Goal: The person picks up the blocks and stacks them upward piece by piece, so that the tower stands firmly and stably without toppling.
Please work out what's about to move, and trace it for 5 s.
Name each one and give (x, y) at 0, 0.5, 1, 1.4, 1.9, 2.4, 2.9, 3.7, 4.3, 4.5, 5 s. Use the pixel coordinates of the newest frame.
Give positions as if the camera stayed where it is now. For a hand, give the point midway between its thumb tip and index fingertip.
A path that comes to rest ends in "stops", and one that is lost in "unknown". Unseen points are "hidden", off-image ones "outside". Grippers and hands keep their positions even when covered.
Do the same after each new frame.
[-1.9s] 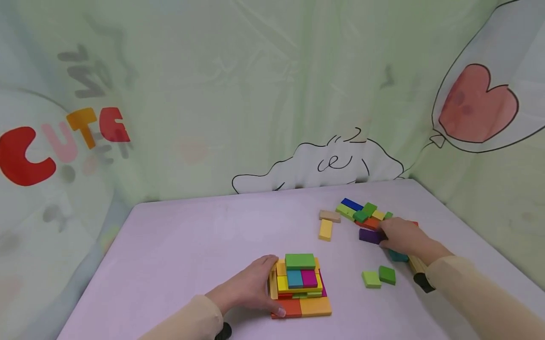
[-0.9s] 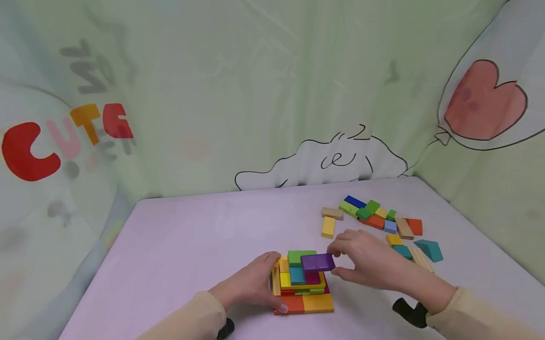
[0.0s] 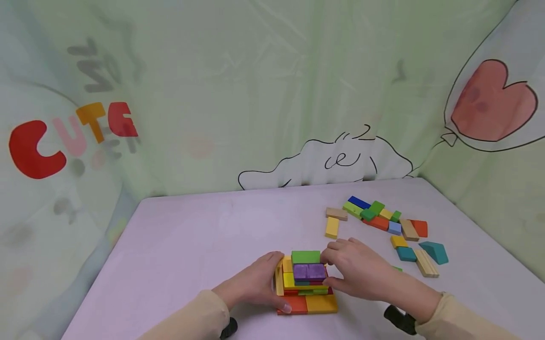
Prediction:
pale yellow rectangular block: (332, 227) (332, 227) (332, 227) (332, 227) (332, 227) (332, 227) (332, 227) (340, 241) (343, 244) (324, 236) (307, 252)
right hand: (335, 278) (326, 268) (324, 268) (320, 267) (320, 267) (321, 252) (368, 207) (356, 245) (360, 248) (343, 244) (326, 255)

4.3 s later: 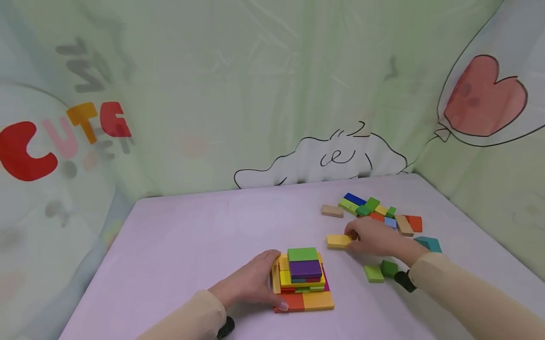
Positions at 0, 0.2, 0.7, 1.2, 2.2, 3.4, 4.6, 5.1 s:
pale yellow rectangular block: (339, 241) (320, 233) (302, 250) stops
light green rectangular block: (349, 205) (349, 205) (349, 205) (349, 205) (347, 206) (336, 238) (307, 265) (306, 264)
right hand: (356, 244) (339, 241) (322, 252) (323, 254) (365, 210) (354, 242) (332, 269) (330, 268)

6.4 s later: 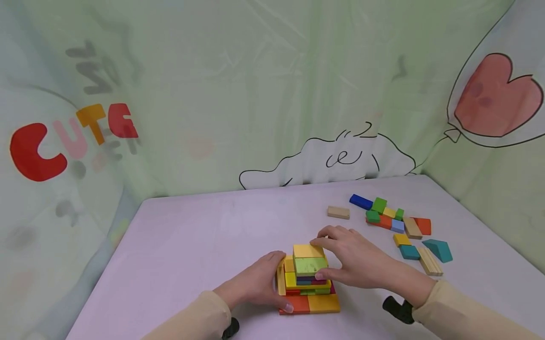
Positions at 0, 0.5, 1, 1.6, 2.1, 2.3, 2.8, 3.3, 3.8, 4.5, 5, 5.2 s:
plain wooden rectangular block: (338, 212) (338, 212) (338, 217) (341, 240) (313, 238) (308, 248) stops
dark blue rectangular block: (361, 202) (361, 202) (361, 202) (361, 202) (361, 202) (361, 202) (361, 202) (361, 202) (361, 202) (345, 207) (343, 238) (346, 240)
right hand: (325, 260) (356, 209) (359, 221) (360, 243) (335, 240) (331, 249) (331, 250) (333, 231) (376, 197) (362, 215) (360, 247) (365, 228)

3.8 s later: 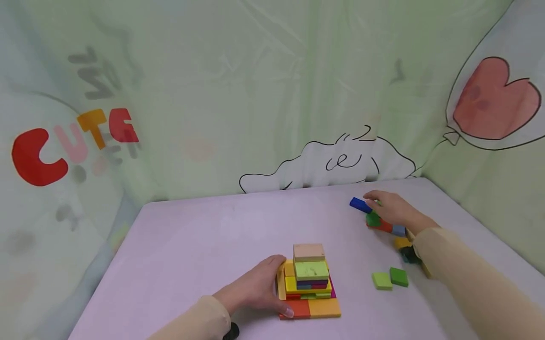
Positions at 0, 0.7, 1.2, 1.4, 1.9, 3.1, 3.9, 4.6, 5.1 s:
dark blue rectangular block: (360, 205) (345, 210) (343, 242) (347, 243) (347, 243) (337, 227) (312, 266) stops
small dark green square block: (373, 220) (373, 220) (373, 220) (373, 223) (374, 231) (371, 236) stops
right hand: (376, 200) (362, 218) (360, 250) (365, 230) (379, 222) (359, 236) (337, 272) (333, 263) (327, 263)

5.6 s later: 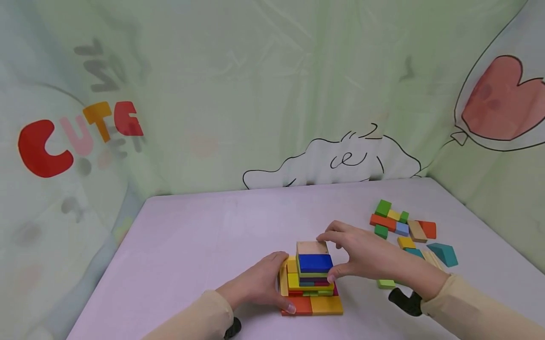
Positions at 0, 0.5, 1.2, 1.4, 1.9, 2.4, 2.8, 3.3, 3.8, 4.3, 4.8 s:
red-orange rectangular block: (383, 222) (383, 222) (383, 222) (383, 222) (379, 224) (360, 237) (359, 228) (316, 244) stops
right hand: (331, 262) (331, 261) (401, 208) (402, 216) (397, 228) (381, 239) (378, 233) (339, 248) (335, 249) (337, 249) (346, 214)

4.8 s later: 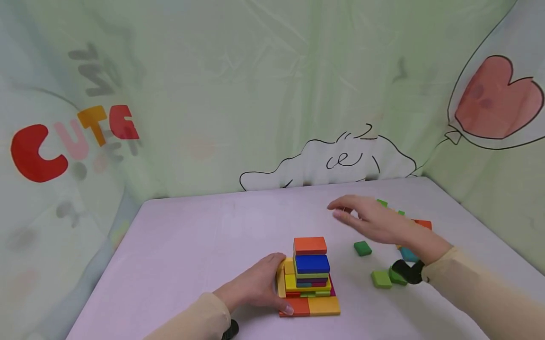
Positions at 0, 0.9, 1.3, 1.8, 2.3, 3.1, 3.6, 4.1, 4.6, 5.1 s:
green rectangular block: (382, 203) (375, 209) (363, 227) (363, 232) (349, 220) (314, 260) stops
right hand: (342, 214) (384, 211) (376, 234) (385, 236) (370, 229) (337, 265) (338, 263) (325, 253) (326, 247) (338, 256)

